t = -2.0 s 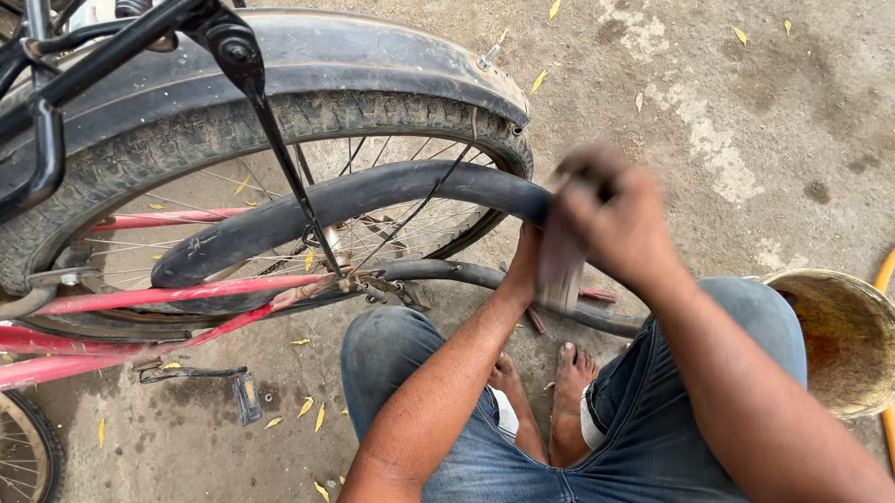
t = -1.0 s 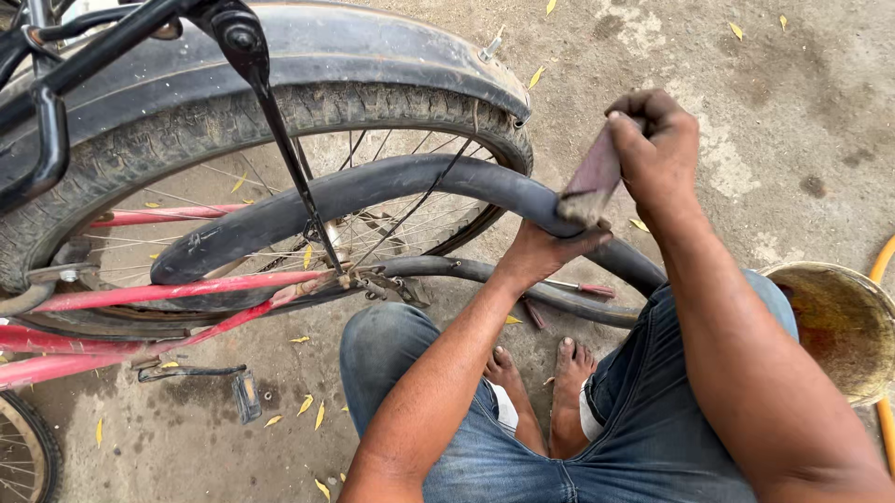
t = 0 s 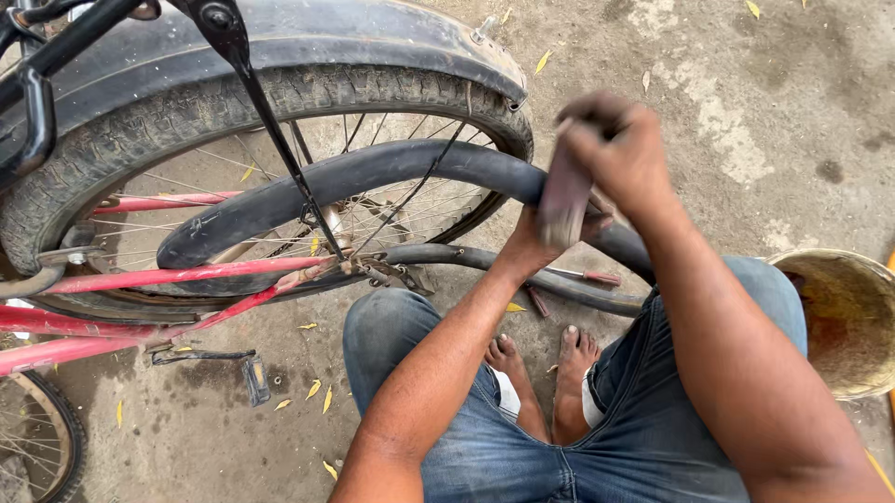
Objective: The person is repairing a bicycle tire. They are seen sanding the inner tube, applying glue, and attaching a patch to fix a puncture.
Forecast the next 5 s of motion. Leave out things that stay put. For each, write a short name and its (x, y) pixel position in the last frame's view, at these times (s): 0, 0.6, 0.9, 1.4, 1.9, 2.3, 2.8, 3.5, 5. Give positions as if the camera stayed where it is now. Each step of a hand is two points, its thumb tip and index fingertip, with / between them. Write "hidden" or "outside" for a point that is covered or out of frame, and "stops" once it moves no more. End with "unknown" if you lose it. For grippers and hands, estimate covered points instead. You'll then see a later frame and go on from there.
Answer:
black bicycle inner tube: (487, 168) (479, 166) (488, 174) (435, 163) (451, 166) (459, 171) (471, 169) (480, 166) (482, 169)
maroon sandpaper-wrapped wooden block: (566, 189) (554, 254) (587, 214) (495, 231) (536, 148) (573, 148) (526, 244) (554, 196) (565, 214)
left hand: (592, 221)/(595, 192) (603, 235)/(588, 186) (595, 236)/(588, 192) (502, 201)/(509, 187) (551, 199)/(531, 178) (561, 201)/(540, 188) (561, 204)/(559, 195) (570, 201)/(539, 191) (547, 208)/(557, 195)
right hand: (574, 147)/(568, 137) (563, 170)/(557, 158) (582, 149)/(575, 135) (510, 180)/(508, 155) (521, 117)/(533, 97) (573, 110)/(576, 99) (544, 162)/(551, 140) (569, 140)/(572, 126) (591, 146)/(588, 132)

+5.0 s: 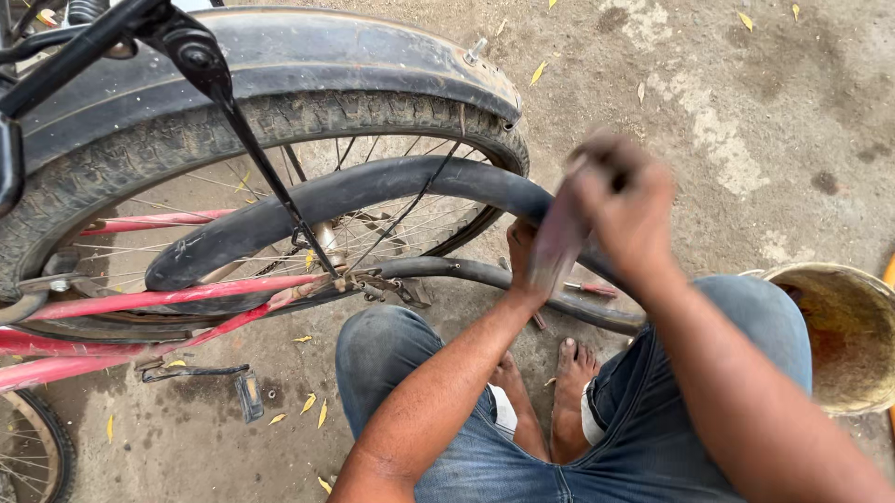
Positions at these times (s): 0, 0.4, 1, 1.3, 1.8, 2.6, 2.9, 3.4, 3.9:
maroon sandpaper-wrapped wooden block: (562, 231) (532, 275) (576, 185) (563, 206) (582, 198) (575, 229) (593, 182) (549, 266) (555, 193)
left hand: (544, 220)/(554, 208) (560, 223)/(563, 201) (585, 235)/(568, 206) (563, 214)/(577, 199) (580, 217)/(581, 200) (591, 233)/(577, 215) (594, 240)/(582, 212) (588, 254)/(580, 201) (588, 260)/(592, 231)
right hand: (588, 162)/(585, 148) (551, 196)/(545, 175) (579, 155)/(579, 141) (574, 169)/(571, 152) (586, 160)/(585, 147) (581, 160)/(576, 147) (587, 150)/(582, 139) (563, 184)/(555, 176) (564, 149)/(558, 132)

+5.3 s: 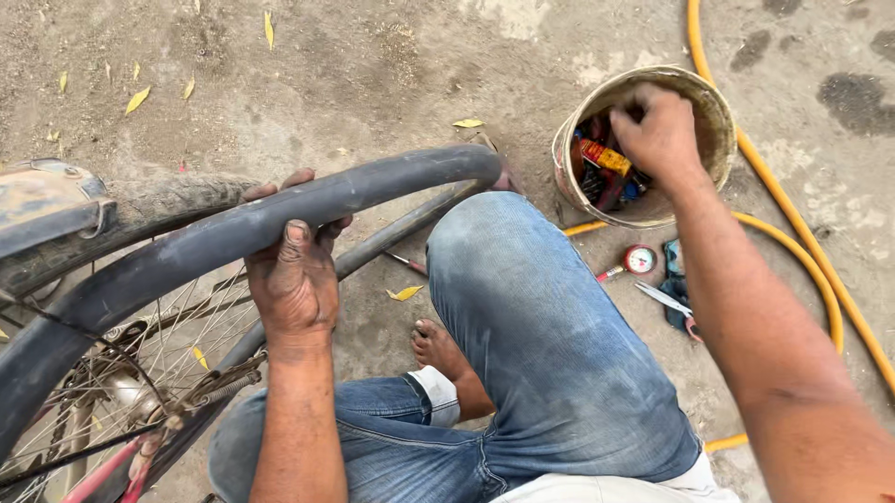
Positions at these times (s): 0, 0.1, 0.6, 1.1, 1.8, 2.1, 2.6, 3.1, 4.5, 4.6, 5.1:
black bicycle inner tube: (245, 231) (242, 228) (265, 250) (417, 215) (265, 208) (254, 200) (246, 196) (246, 200) (258, 203) stops
yellow and red glue tube: (604, 156) (604, 156) (618, 162) (541, 187) (360, 245) (363, 220) (366, 206) (384, 179) (268, 145) (277, 138) (351, 142)
left hand: (302, 231)/(269, 190) (302, 229)/(269, 189) (354, 258)/(335, 216) (371, 235)/(360, 200) (339, 177)/(338, 164) (348, 165)/(358, 162) (352, 156)/(357, 149) (350, 167)/(342, 143) (397, 178)/(404, 183) (396, 177)/(404, 181) (398, 193)/(342, 157)
right hand: (589, 120)/(594, 108) (596, 138)/(606, 124) (594, 153)/(615, 122) (630, 207)/(642, 185) (332, 210)/(356, 185) (355, 190)/(397, 185) (395, 139)/(387, 137) (406, 123)/(412, 108) (285, 156)/(295, 141) (293, 139)/(304, 128) (364, 147)/(363, 125)

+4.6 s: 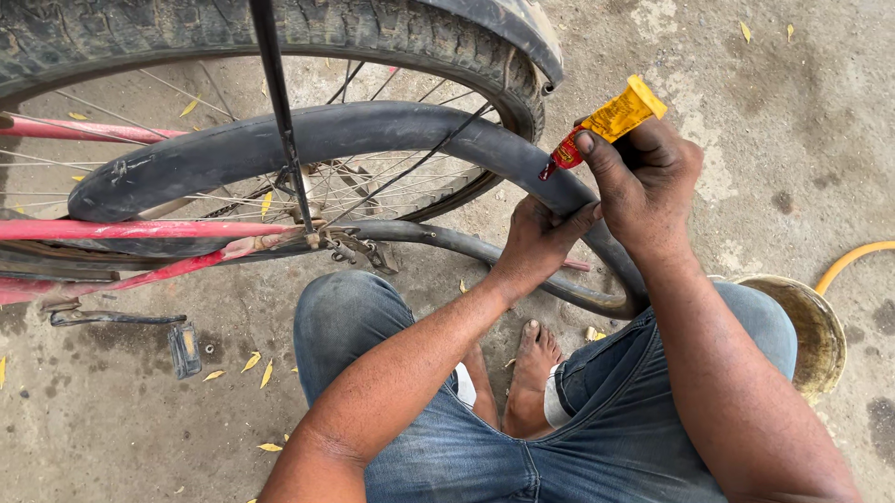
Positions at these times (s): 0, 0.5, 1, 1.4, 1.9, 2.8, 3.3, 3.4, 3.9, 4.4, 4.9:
yellow and red glue tube: (607, 123) (601, 162) (553, 214) (569, 181) (574, 180) (557, 230) (553, 233) (574, 195) (551, 229) (572, 190) (583, 190)
left hand: (600, 211)/(591, 217) (602, 223)/(577, 166) (597, 222)/(585, 202) (592, 220)/(581, 198) (598, 235)/(590, 211) (590, 245)/(588, 213) (592, 251)/(587, 215) (592, 248)/(587, 212) (585, 242)/(577, 220) (592, 253)/(584, 217) (590, 260)/(586, 213)
right hand: (593, 130)/(599, 129) (593, 173)/(599, 159) (552, 184)/(558, 144) (540, 200)/(553, 122) (545, 210)/(551, 161) (546, 184)/(555, 176) (545, 193)/(567, 181) (546, 183)/(554, 181) (525, 208)/(570, 177) (543, 219)/(564, 177) (555, 223)/(545, 179)

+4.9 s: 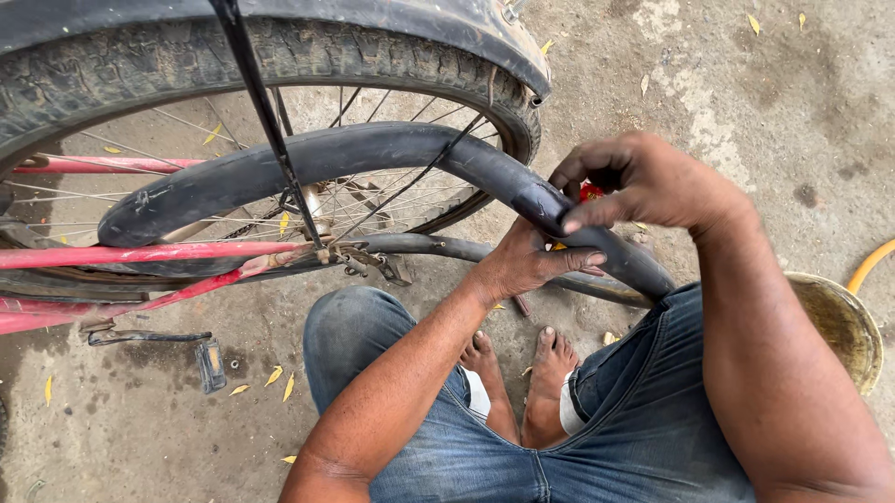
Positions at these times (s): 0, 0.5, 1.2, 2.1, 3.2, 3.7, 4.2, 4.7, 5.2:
black bicycle inner tube: (482, 165) (484, 162) (486, 163) (495, 167) (496, 162) (496, 167) (512, 174) (520, 175) (515, 182)
yellow and red glue tube: (589, 194) (561, 239) (560, 238) (593, 190) (597, 185) (586, 184) (810, 248) (708, 369) hidden
left hand: (599, 264)/(594, 216) (602, 257)/(593, 223) (603, 254)/(592, 223) (591, 250)/(597, 221) (585, 253)/(596, 218) (574, 248)/(583, 212) (559, 224)/(556, 188) (552, 211)/(543, 175) (538, 221)/(529, 180)
right hand: (559, 228)/(548, 186) (547, 209)/(562, 199) (546, 212)/(578, 199) (625, 168)/(607, 155) (615, 151)/(630, 171) (592, 150)/(594, 169) (834, 263)/(850, 255) (712, 299)/(724, 293) (688, 355)/(693, 332)

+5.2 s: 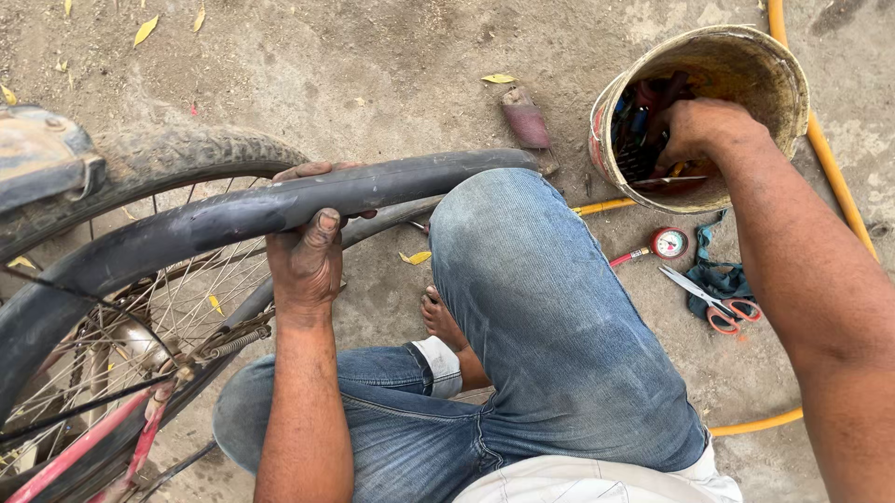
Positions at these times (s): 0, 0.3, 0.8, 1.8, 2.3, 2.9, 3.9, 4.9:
black bicycle inner tube: (266, 210) (264, 210) (267, 212) (261, 226) (259, 205) (257, 214) (224, 167) (224, 167)
small round blue patch: hidden hidden hidden hidden hidden hidden (403, 165) (360, 227)
small round blue patch: hidden hidden hidden hidden hidden hidden (408, 151) (693, 61)
left hand: (336, 216)/(315, 166) (332, 217)/(311, 169) (335, 221)/(315, 170) (327, 235)/(310, 186) (318, 215)/(300, 166) (320, 222)/(303, 170) (389, 183)/(390, 160) (353, 226)/(344, 211)
right hand: (651, 167)/(648, 137) (609, 129)/(619, 99) (660, 172)/(683, 159) (660, 98)/(673, 97) (633, 106)/(651, 80) (648, 113)/(675, 97) (420, 135)/(422, 117) (700, 52)/(705, 34)

